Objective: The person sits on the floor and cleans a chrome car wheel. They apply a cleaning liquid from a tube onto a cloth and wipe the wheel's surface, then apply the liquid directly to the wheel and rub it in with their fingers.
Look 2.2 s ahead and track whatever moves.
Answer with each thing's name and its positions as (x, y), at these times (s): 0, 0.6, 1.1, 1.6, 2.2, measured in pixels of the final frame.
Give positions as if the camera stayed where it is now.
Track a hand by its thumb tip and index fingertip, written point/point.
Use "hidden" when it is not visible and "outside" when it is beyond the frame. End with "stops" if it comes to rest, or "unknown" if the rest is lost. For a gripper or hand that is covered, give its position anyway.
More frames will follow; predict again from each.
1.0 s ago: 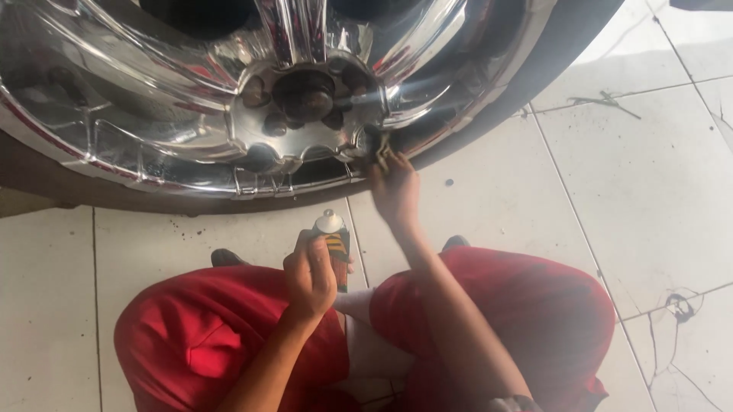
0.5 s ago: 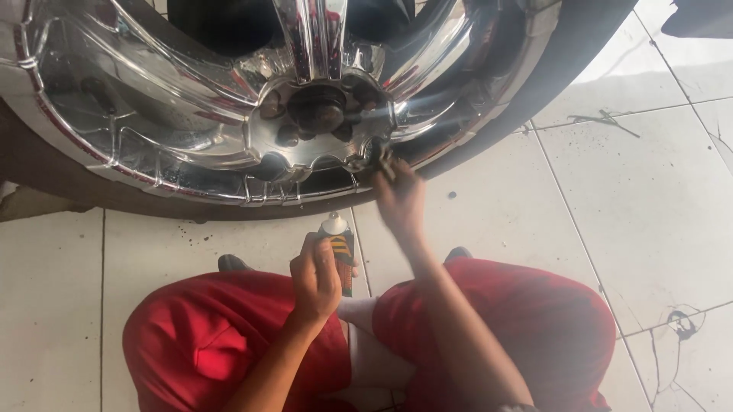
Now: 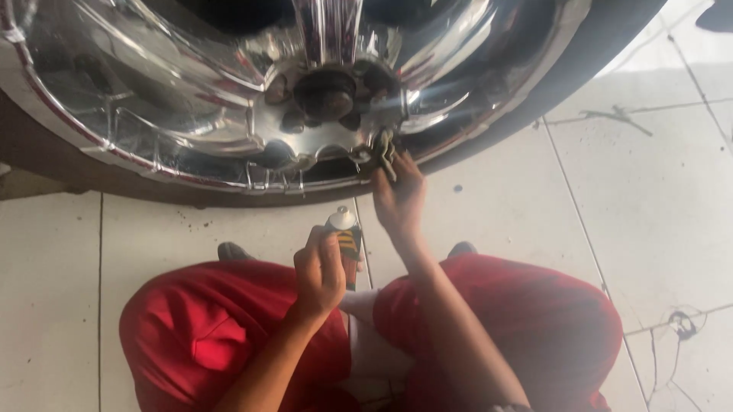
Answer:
small dark stained cloth: (383, 154) (384, 156) (384, 154) (384, 156) (420, 230)
left hand: (327, 237)/(344, 240) (331, 236)/(345, 240) (328, 236)/(345, 238) (328, 233)/(343, 233) (342, 224)/(354, 226)
right hand: (380, 170)/(379, 152) (384, 171)/(383, 162) (381, 167)/(378, 160) (383, 166)/(375, 168) (433, 207)/(407, 210)

